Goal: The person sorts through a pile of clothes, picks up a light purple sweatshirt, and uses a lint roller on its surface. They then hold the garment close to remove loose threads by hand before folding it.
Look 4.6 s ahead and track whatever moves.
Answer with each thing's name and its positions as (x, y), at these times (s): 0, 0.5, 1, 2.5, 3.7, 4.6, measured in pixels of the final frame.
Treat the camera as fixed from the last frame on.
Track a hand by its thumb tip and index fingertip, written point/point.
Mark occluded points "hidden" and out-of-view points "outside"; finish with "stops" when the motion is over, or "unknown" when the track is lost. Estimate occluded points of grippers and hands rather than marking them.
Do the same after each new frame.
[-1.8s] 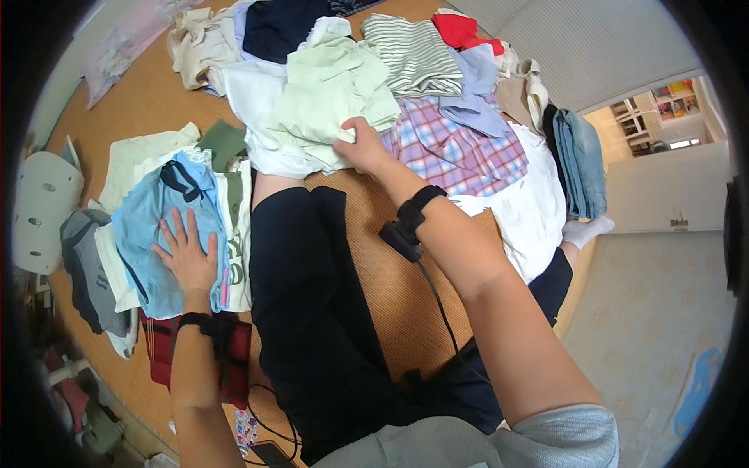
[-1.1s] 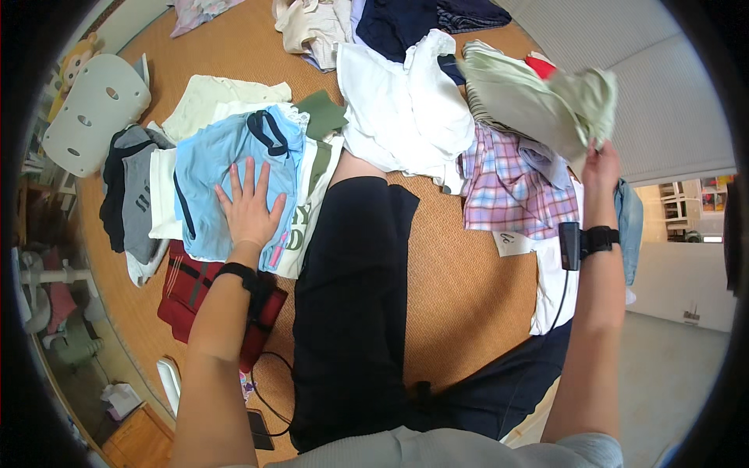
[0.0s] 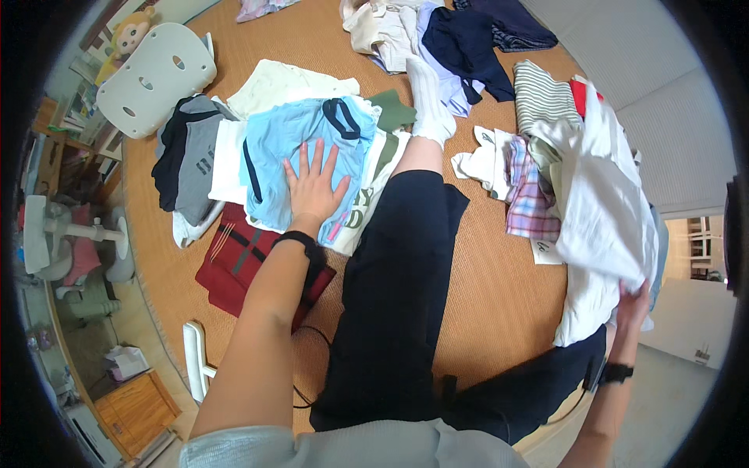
white garment: (603, 205) (575, 312) (561, 377) (589, 213) stops
cream garment: (380, 32) (380, 32) (380, 32) (390, 19) (417, 37) (403, 31)
lavender garment: (451, 84) (451, 84) (451, 84) (451, 84) (505, 71) (480, 78)
navy garment: (468, 49) (468, 49) (468, 49) (468, 49) (522, 98) (520, 98)
left hand: (345, 178)/(334, 147) (356, 195)/(348, 156) (496, 380)/(514, 358) (433, 75)/(415, 59) (481, 97)/(481, 88) (398, 30)/(391, 16)
right hand: (645, 280)/(640, 270) (594, 340)/(590, 331) (607, 386)/(601, 369) (498, 213)/(520, 190) stops

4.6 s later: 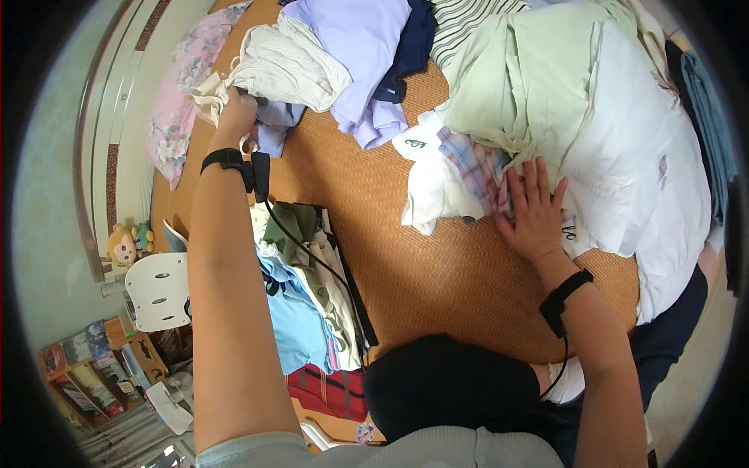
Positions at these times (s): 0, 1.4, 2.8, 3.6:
cream garment: (281, 68) (211, 421) stops
light purple sweatshirt with rabbit logo: (274, 124) hidden outside hidden

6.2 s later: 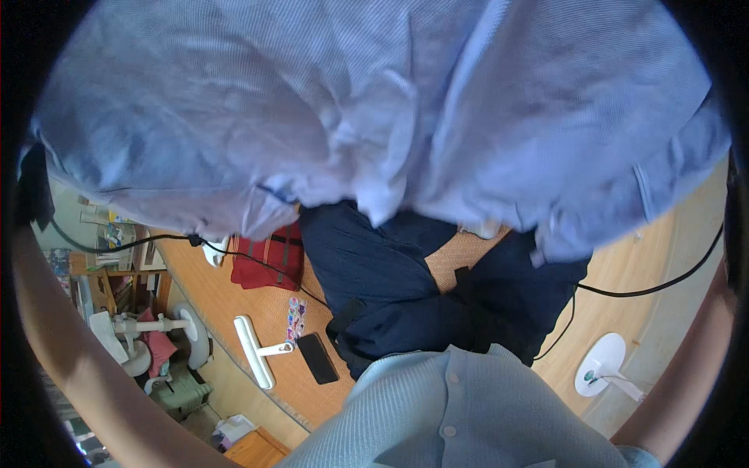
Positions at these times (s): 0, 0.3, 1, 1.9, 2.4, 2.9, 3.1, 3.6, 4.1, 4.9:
light purple sweatshirt with rabbit logo: hidden (387, 160) (406, 186) (410, 171) stops

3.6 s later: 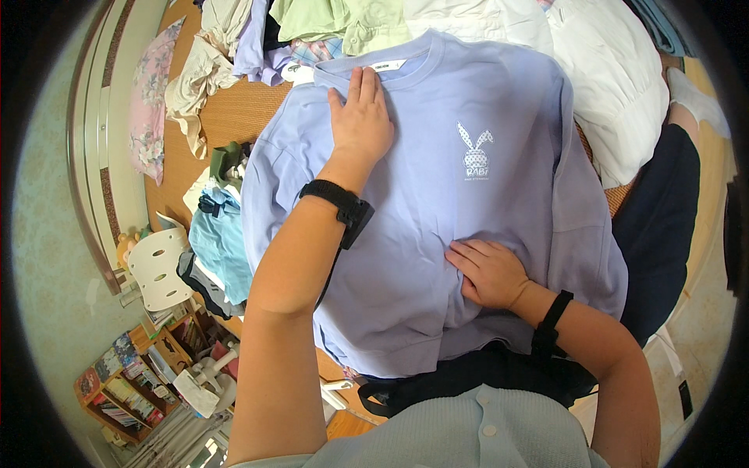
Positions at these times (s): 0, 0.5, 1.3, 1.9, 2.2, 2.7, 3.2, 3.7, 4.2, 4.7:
light purple sweatshirt with rabbit logo: (428, 205) (429, 203) (430, 206) (430, 209) (423, 222) (403, 241) (411, 242) (394, 260) (410, 248) (416, 254)
left hand: (381, 116)/(371, 75) (382, 116)/(372, 75) (411, 245)/(424, 231) (391, 273)/(393, 280) (378, 321)/(391, 308) (367, 356)/(337, 330) (331, 329)/(311, 310) (313, 355)/(300, 335) (342, 344)/(331, 342) (355, 343)/(348, 352)
right hand: (465, 277)/(451, 254) (465, 278)/(452, 254) (468, 273)/(462, 263) (467, 273)/(460, 261) (469, 270)/(462, 260) (489, 260)/(477, 235) (546, 262)/(525, 232) (551, 263)/(531, 232) (543, 276)/(525, 244) (538, 313)/(528, 304)

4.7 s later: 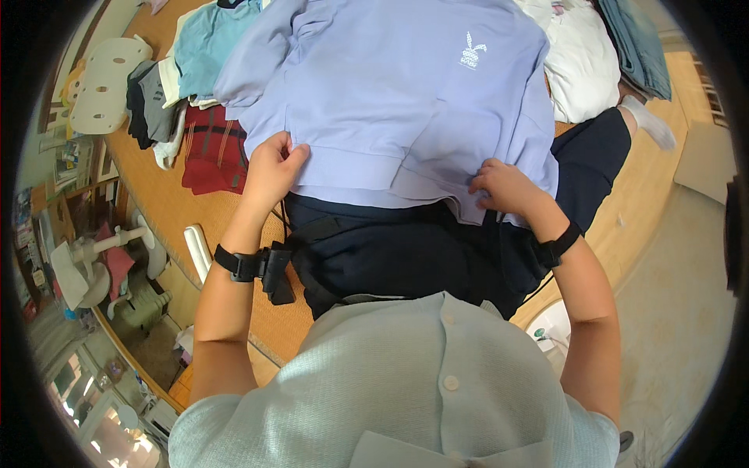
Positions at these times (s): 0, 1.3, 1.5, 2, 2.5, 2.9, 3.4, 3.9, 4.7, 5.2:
light purple sweatshirt with rabbit logo: (398, 94) (394, 94) (407, 81) (378, 72) (395, 80) (388, 87) (388, 87) (400, 61) (345, 81) (357, 75)
white lint roller: (198, 252) (198, 252) (198, 252) (198, 252) (207, 256) (154, 216) (302, 15) (296, 101) (426, 129) (418, 140)
left hand: (306, 147)/(288, 162) (234, 113)/(247, 117) (274, 153)/(274, 155) (297, 123)/(285, 151) (222, 252)/(224, 268) (188, 209)/(192, 214) (382, 113)/(344, 66) (278, 128)/(278, 128) (185, 125)/(183, 128) (302, 126)/(293, 95)
right hand: (483, 202)/(475, 190) (430, 151)/(428, 120) (448, 146)/(442, 132) (467, 119)/(469, 125) (481, 112)/(485, 118) (458, 115)/(457, 115) (336, 56)/(339, 63) (339, 100)/(355, 88) (463, 144)/(471, 134) (447, 159)/(456, 147)

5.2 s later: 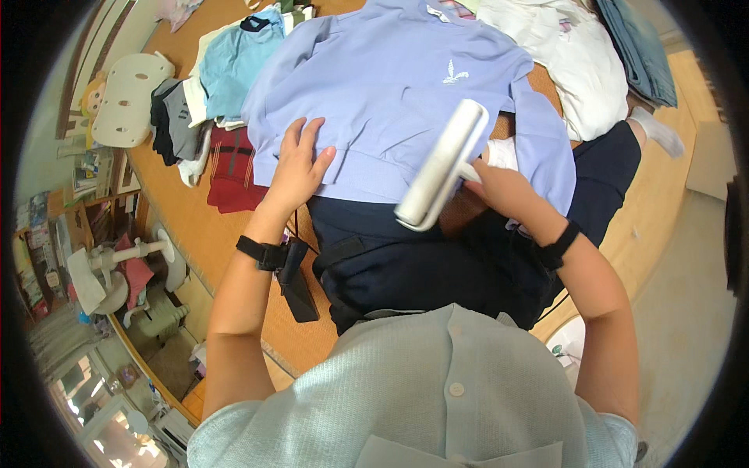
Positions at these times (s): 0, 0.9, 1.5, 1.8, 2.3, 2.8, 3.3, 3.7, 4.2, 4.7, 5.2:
light purple sweatshirt with rabbit logo: (380, 99) (363, 138) (367, 153) (376, 145) (319, 144) (313, 134) (332, 97) (330, 94) (334, 101) (393, 155) (383, 159)
white lint roller: (442, 165) (481, 113) (500, 180) (509, 183) (502, 152) (395, 120) (553, 200) (496, 146) (524, 138) (626, 211) (519, 169)
left hand: (332, 150)/(322, 120) (340, 270)/(349, 261) (325, 245)/(330, 241) (335, 122)/(315, 108) (205, 129)/(197, 138) (298, 156)/(289, 151) (364, 128)/(354, 120) (376, 144)/(373, 125) (348, 127)/(342, 125) (443, 238)/(445, 229) (433, 240)/(435, 231)
right hand: (469, 182)/(477, 171) (512, 138)/(513, 131) (520, 203)/(518, 182) (539, 208)/(543, 198) (537, 173)/(541, 167) (434, 130)/(430, 120) (581, 219)/(582, 213) (515, 186)/(524, 172) (559, 171)/(559, 160) (629, 252)/(633, 246) (546, 199)/(545, 177)

